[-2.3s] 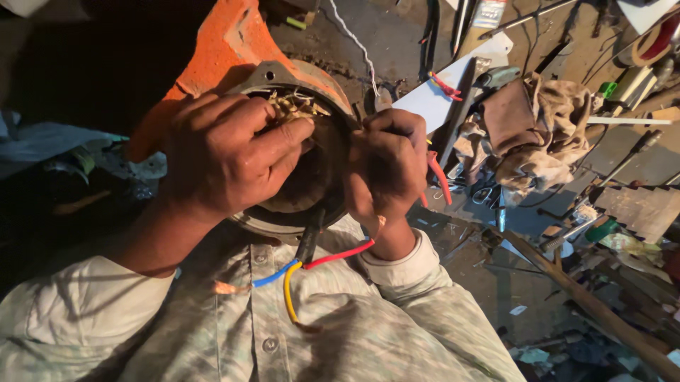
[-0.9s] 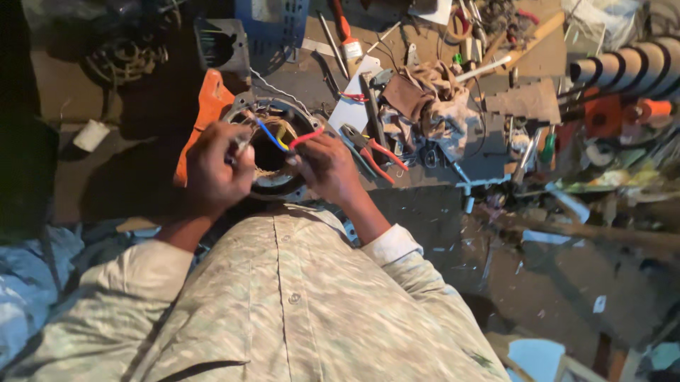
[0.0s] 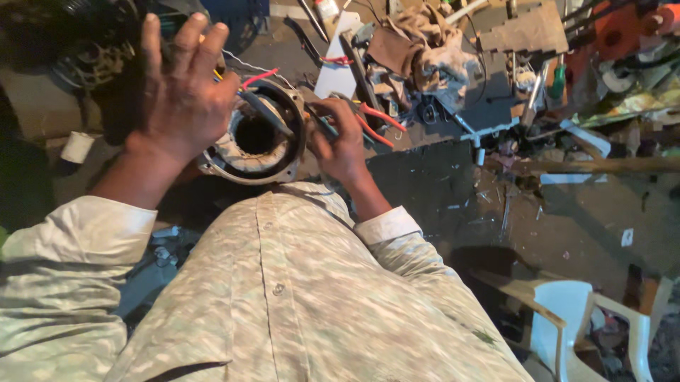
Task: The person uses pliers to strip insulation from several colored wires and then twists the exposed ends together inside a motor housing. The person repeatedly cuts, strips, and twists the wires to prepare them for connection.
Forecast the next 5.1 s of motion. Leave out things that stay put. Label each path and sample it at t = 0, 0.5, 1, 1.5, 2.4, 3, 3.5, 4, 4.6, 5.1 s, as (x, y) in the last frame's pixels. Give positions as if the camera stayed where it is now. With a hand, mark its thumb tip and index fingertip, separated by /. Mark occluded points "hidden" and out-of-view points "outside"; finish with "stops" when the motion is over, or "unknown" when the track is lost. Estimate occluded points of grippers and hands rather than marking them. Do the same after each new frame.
cable with red, yellow and blue wires: (242, 91) (254, 86) (253, 82) (249, 82) (261, 81) (252, 93) (254, 157) (249, 169) (237, 118) (236, 111)
left hand: (237, 100)/(224, 92) (256, 101)/(238, 86) (245, 85)/(232, 75) (248, 89)/(228, 73) (223, 100)/(211, 85) (216, 85)/(216, 80) (259, 161)/(268, 141) (251, 170)/(236, 148) (221, 148)/(204, 128) (244, 114)/(236, 94)
right hand: (311, 127)/(314, 108) (314, 156)/(320, 164) (315, 165)/(320, 154) (271, 124)/(260, 96) (276, 120)/(271, 87) (279, 131)/(266, 94) (287, 157)/(272, 144) (277, 177)/(266, 170) (267, 126)/(262, 116) (262, 121)/(260, 112)

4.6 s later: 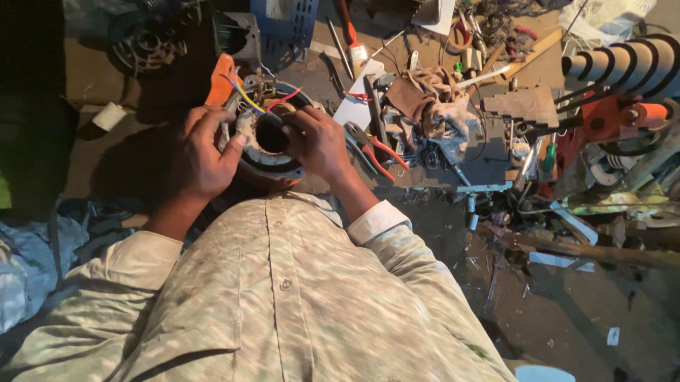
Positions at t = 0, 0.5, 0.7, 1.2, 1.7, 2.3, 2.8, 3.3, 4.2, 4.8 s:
cable with red, yellow and blue wires: (266, 112) (267, 105) (281, 100) (256, 121) (263, 123) (270, 130) (274, 131) stops
left hand: (243, 138)/(233, 118) (272, 111)/(269, 93) (285, 103)/(280, 86) (248, 95)/(250, 97) (262, 93)/(262, 86) (266, 110)/(278, 98) (270, 111)/(281, 102) (271, 113)/(281, 105) (276, 116)/(287, 107) (266, 114)/(279, 110)
right hand: (288, 131)/(285, 121) (284, 126)/(284, 118) (286, 135)/(284, 125) (274, 101)/(283, 96) (276, 111)/(278, 103) (286, 117)/(285, 109) (288, 112)/(288, 105) (292, 105)/(295, 106) (299, 121)/(290, 110) (289, 114)/(295, 101)

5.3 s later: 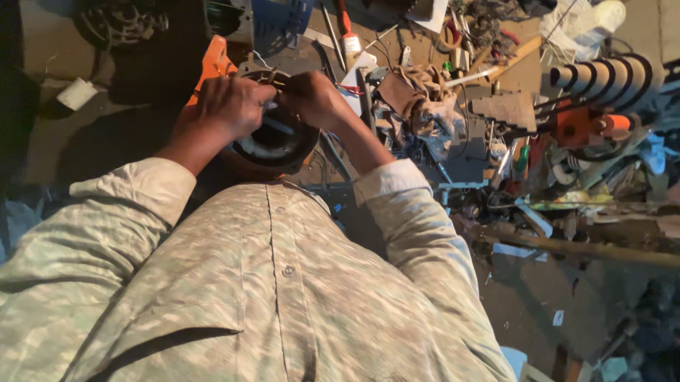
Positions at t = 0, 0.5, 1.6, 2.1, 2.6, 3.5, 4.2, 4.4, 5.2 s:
cable with red, yellow and blue wires: (270, 122) (271, 121) (271, 122) (256, 122) (249, 121) (266, 127) (272, 126) stops
red-handled pliers: (377, 141) (377, 141) (377, 141) (377, 141) (390, 137) (405, 98) (364, 105) (342, 102) (331, 99)
left hand: (260, 97)/(276, 93) (272, 98)/(279, 93) (264, 94)/(275, 91) (254, 99)/(265, 95) (249, 100)/(251, 97) (268, 104)/(258, 87) (265, 97)/(265, 94) (267, 98)/(263, 99) (272, 100)/(271, 97)
right hand: (279, 98)/(283, 98) (302, 104)/(303, 87) (292, 106)/(287, 93) (263, 97)/(273, 92) (343, 141)/(353, 132) (404, 143)/(399, 111) (387, 139)/(366, 112) (367, 131)/(342, 111) (363, 129)/(335, 110)

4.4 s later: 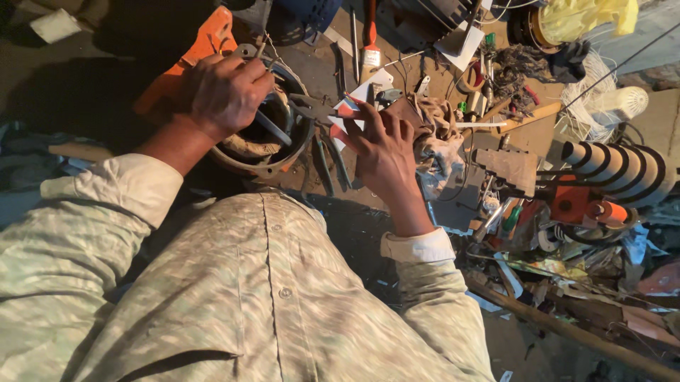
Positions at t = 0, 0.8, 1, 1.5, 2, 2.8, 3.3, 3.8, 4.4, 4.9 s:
red-handled pliers: (336, 118) (329, 111) (330, 111) (325, 136) (352, 107) (334, 109) (334, 109) (327, 135) (336, 109) (334, 116)
left hand: (264, 88)/(259, 88) (268, 92)/(268, 88) (271, 90)/(272, 87) (267, 91)/(269, 90) (266, 88)/(263, 89) (269, 86)/(270, 85) (276, 84)/(278, 80) (271, 90)/(271, 90) stops
right hand: (361, 151)/(340, 124) (357, 148)/(332, 121) (350, 137)/(334, 116) (360, 165)/(342, 161) (377, 142)/(362, 111) (359, 130)/(349, 112) (358, 124)/(353, 106) (374, 165)/(347, 158) (363, 132)/(345, 107) (364, 146)/(355, 131)

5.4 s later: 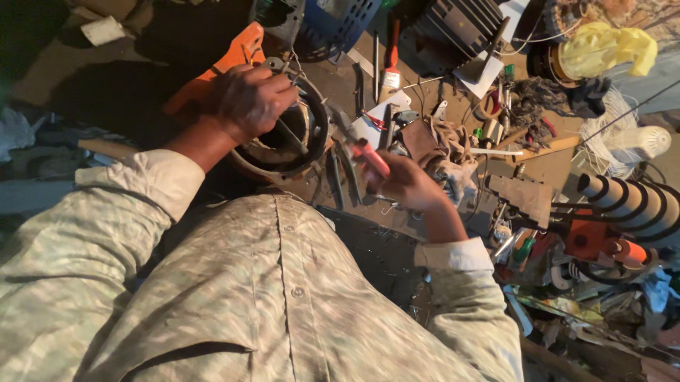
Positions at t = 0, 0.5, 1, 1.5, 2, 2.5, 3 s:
red-handled pliers: (359, 144) (351, 120) (348, 129) (364, 136) (353, 121) (342, 144) (363, 140)
right hand: (381, 181)/(358, 159) (382, 147)/(362, 121) (379, 165)/(371, 152) (388, 172)/(370, 148) (381, 147)/(368, 122) (373, 180)/(361, 163) (383, 183)/(365, 151)

